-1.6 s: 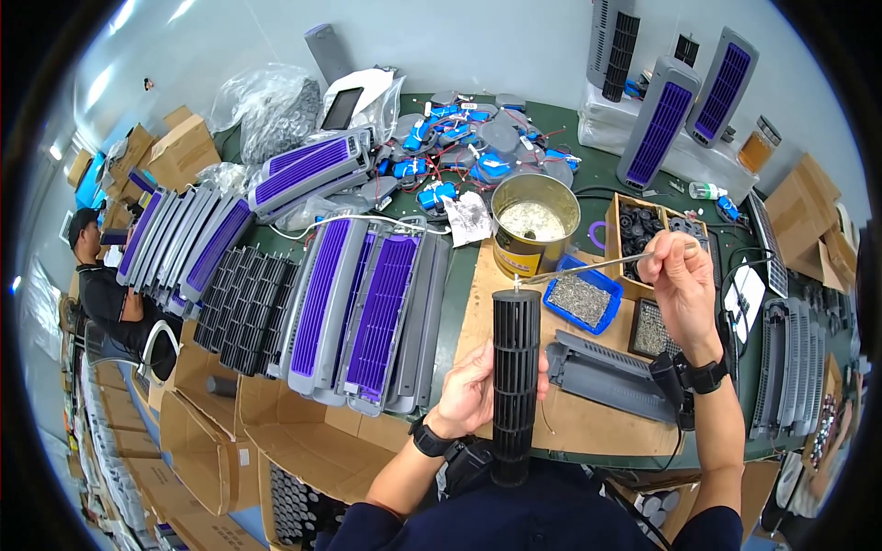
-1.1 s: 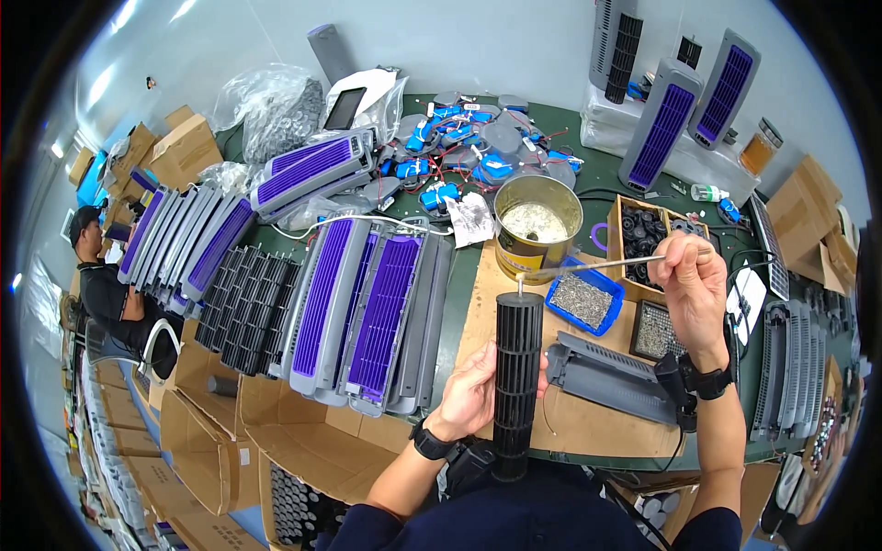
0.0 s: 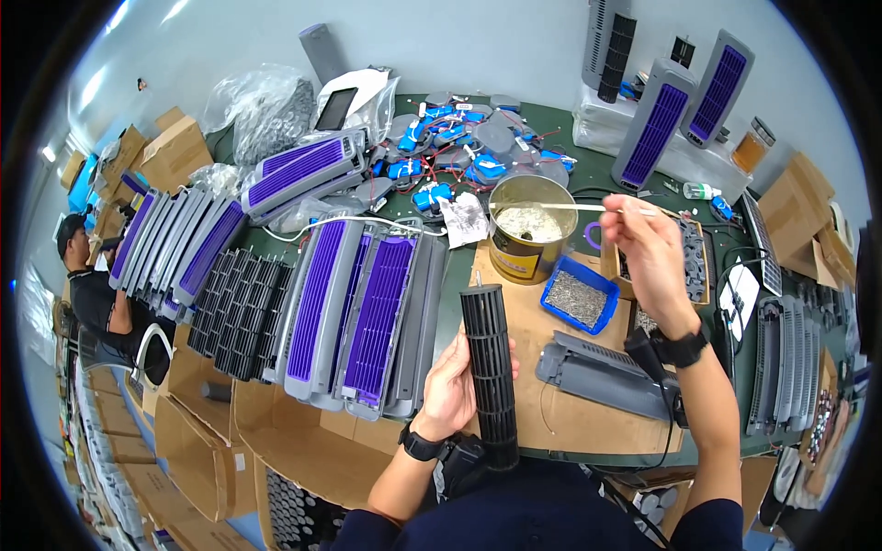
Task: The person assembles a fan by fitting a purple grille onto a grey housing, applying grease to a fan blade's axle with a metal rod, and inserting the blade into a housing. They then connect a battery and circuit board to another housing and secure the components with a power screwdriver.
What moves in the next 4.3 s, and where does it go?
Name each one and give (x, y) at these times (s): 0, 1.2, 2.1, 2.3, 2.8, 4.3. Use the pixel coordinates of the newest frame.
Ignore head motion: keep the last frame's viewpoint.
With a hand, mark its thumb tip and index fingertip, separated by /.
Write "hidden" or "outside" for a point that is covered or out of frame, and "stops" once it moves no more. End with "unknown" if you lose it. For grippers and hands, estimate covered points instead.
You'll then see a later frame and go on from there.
black cylindrical fan blade: (491, 376) (505, 375) (504, 379) (503, 380) (503, 373) (551, 380)
thin metal rod: (579, 207) (605, 261) (596, 267) (599, 262) (602, 252) hidden
left hand: (454, 333)/(496, 330) (477, 338)/(501, 318) (472, 341)/(509, 328) (472, 343)/(508, 328) (480, 341)/(497, 318) (590, 415)/(630, 378)
right hand: (630, 202)/(605, 203) (673, 252)/(648, 263) (663, 247)/(637, 257) (671, 242)/(642, 250) (662, 237)/(636, 241) (675, 426)/(686, 383)

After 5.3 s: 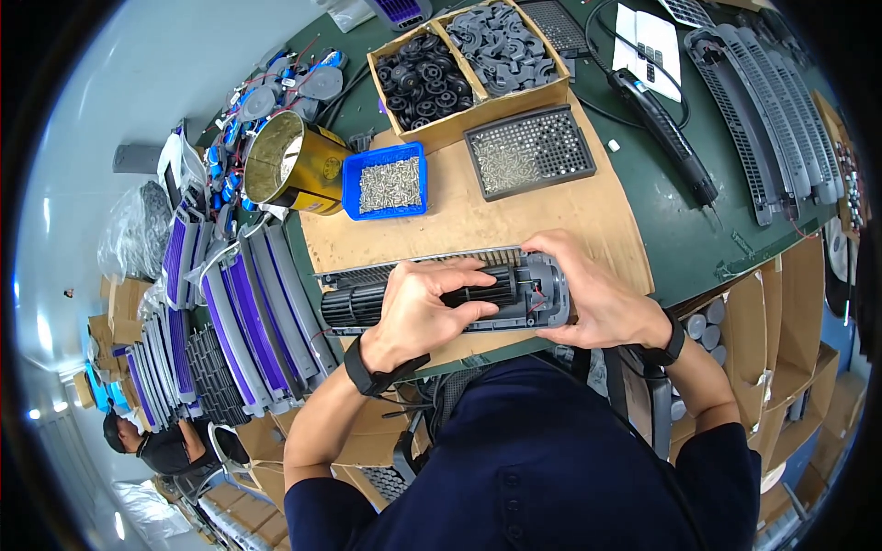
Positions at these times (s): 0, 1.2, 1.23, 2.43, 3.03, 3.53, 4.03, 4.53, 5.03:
black cylindrical fan blade: (420, 296) (436, 297) (436, 296) (453, 291) (438, 288) (472, 271) (473, 277) (471, 282) (464, 283)
grey slotted fan housing: (444, 291) (436, 309) (436, 309) (447, 300) (405, 326) (465, 291) stops
black round rubber bushing: hidden hidden hidden hidden (319, 333) (344, 307) (356, 312) stops
left hand: (488, 312)/(487, 279) (340, 281)/(333, 293) (341, 280)/(333, 292) (388, 330)/(364, 327) (359, 319)/(349, 291) (365, 297)/(361, 275) (388, 308)/(377, 288) (394, 311)/(383, 292) (382, 305)/(382, 290)
right hand: (547, 329)/(527, 243) (551, 237)/(530, 258) (549, 238)/(529, 258) (459, 65)/(439, 59) (375, 328)/(351, 310) (465, 297)/(453, 261) (475, 303)/(462, 267) stops

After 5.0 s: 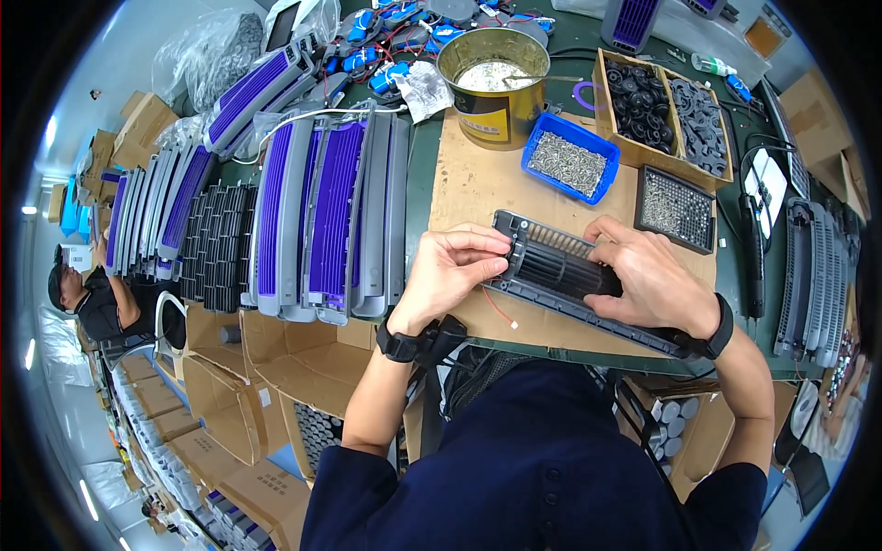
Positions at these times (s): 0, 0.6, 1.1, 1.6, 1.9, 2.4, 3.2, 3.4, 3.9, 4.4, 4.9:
black cylindrical fan blade: (587, 280) (588, 280) (590, 276) (609, 282) stops
grey slotted fan housing: (594, 292) (593, 291) (597, 289) (608, 289) (608, 289) (608, 289) (608, 289) (608, 289) (594, 281) (595, 285) (618, 289)
small grey plastic bracket: hidden hidden hidden hidden hidden (704, 94) (524, 173) (481, 179) (512, 239) (515, 240) (546, 253)
small grey plastic bracket: hidden hidden hidden hidden hidden hidden (557, 188) (690, 97) hidden hidden hidden
left hand: (505, 259)/(508, 245) (508, 257)/(509, 242) (513, 253)/(516, 237) (511, 244)/(508, 239) (499, 225)/(495, 217) (496, 213)/(493, 199) (513, 193)/(507, 170) (474, 185)/(478, 173) (505, 244)/(502, 231) (508, 239)/(508, 220) (540, 249)/(535, 213)
right hand: (600, 301)/(605, 268) (603, 300)/(605, 267) (600, 296)/(606, 264) (676, 156)/(669, 142) (694, 123)/(690, 109) (699, 98)/(698, 85) (562, 202)/(563, 183) (690, 114)/(695, 87) (613, 332)/(583, 233) (611, 326)/(582, 232) (629, 313)/(599, 237)

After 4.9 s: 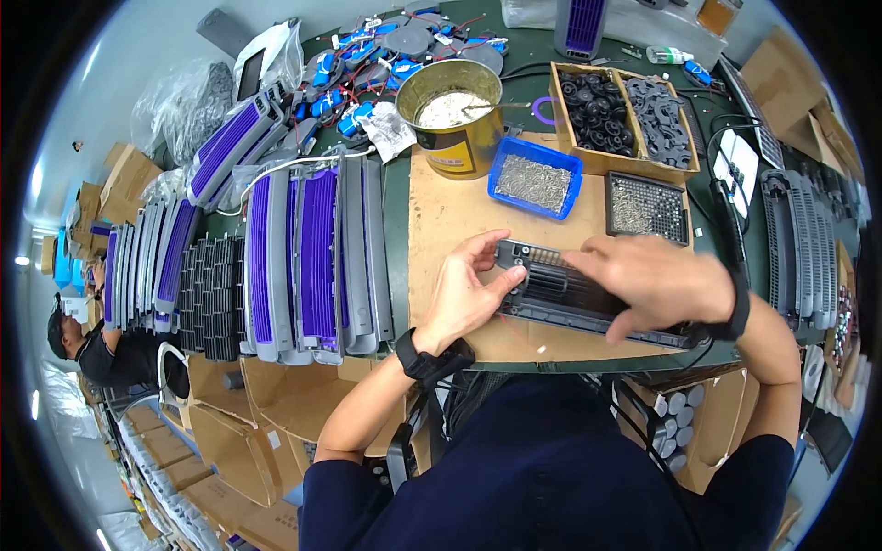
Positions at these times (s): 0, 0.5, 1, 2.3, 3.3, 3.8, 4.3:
grey slotted fan housing: (598, 298) (604, 294) (604, 294) (598, 302) (610, 295) stops
black power screwdriver: (730, 231) (730, 231) (730, 231) (730, 231) (732, 229) (733, 228) (751, 261)
left hand: (518, 271)/(509, 236) (514, 185)/(506, 180) (518, 182)/(515, 176) (520, 290)/(507, 240) (523, 291)/(508, 226) (525, 288)/(508, 224) (538, 275)/(515, 227)
right hand: (611, 320)/(572, 252) (548, 180)/(553, 180) (549, 189)/(550, 185) (532, 245)/(527, 239) (615, 202)/(594, 177) (730, 245)/(745, 223) (860, 303)/(781, 168)

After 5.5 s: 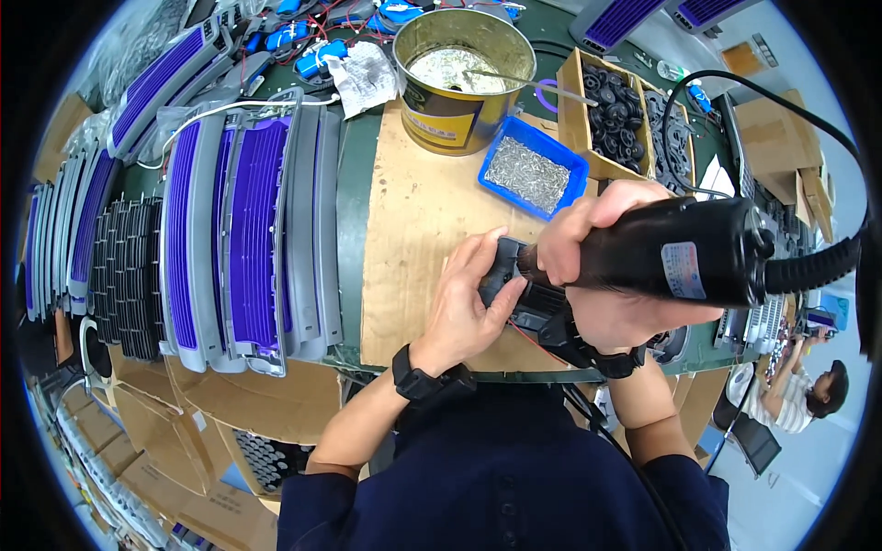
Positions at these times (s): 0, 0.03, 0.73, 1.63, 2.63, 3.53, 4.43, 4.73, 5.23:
grey slotted fan housing: (579, 306) (579, 305) (581, 296) (576, 286) (557, 274) (558, 288) (594, 308) stops
black power screwdriver: (655, 253) (653, 251) (668, 288) (665, 278) (692, 261) (695, 296) stops
blue battery pack on grey base: hidden hidden hidden hidden hidden (310, 30) (559, 342) (555, 344) (541, 331)
left hand: (520, 285)/(506, 229) (520, 285)/(504, 228) (534, 333)/(508, 216) (533, 319)/(526, 257) unknown
right hand: (730, 337)/(599, 201) (734, 332)/(601, 195) (748, 358)/(656, 235) (761, 360)/(658, 230) (689, 271)/(704, 244) (670, 279)/(672, 273) (579, 377)/(592, 359) (667, 320)/(668, 301) (584, 344)/(588, 332)

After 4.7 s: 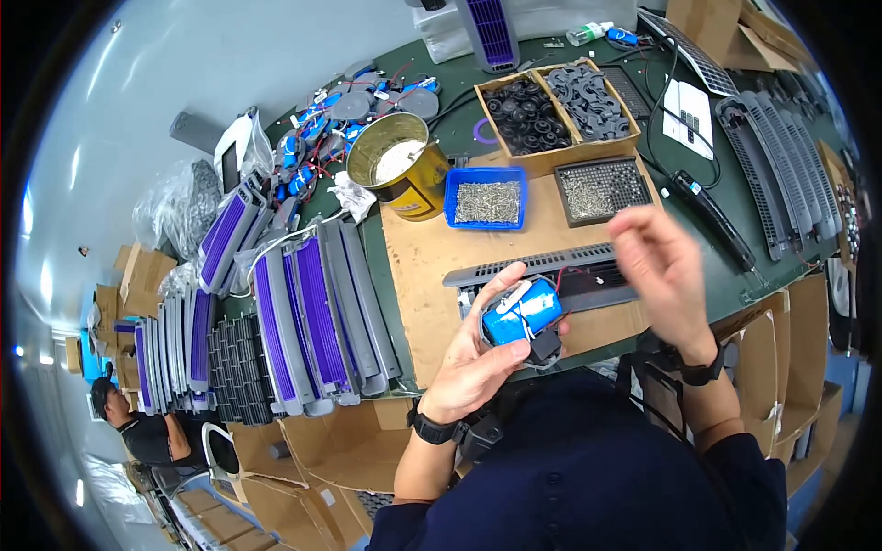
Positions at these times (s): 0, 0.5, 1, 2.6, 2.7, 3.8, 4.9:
blue battery pack on grey base: (522, 315) (515, 311) (503, 297) (507, 258) (504, 262) (522, 286) (507, 290)
left hand: (533, 349)/(522, 267) (544, 329)/(515, 272) (521, 326)/(495, 264) (522, 292)/(478, 237) (523, 293)/(484, 242) (551, 310)/(516, 255) (528, 302)/(505, 258)
right hand: (610, 249)/(606, 232) (548, 306)/(539, 293) (548, 319)/(539, 281) (535, 286)/(535, 251) (537, 285)/(537, 248) (561, 296)/(525, 276) (561, 336)/(539, 306)

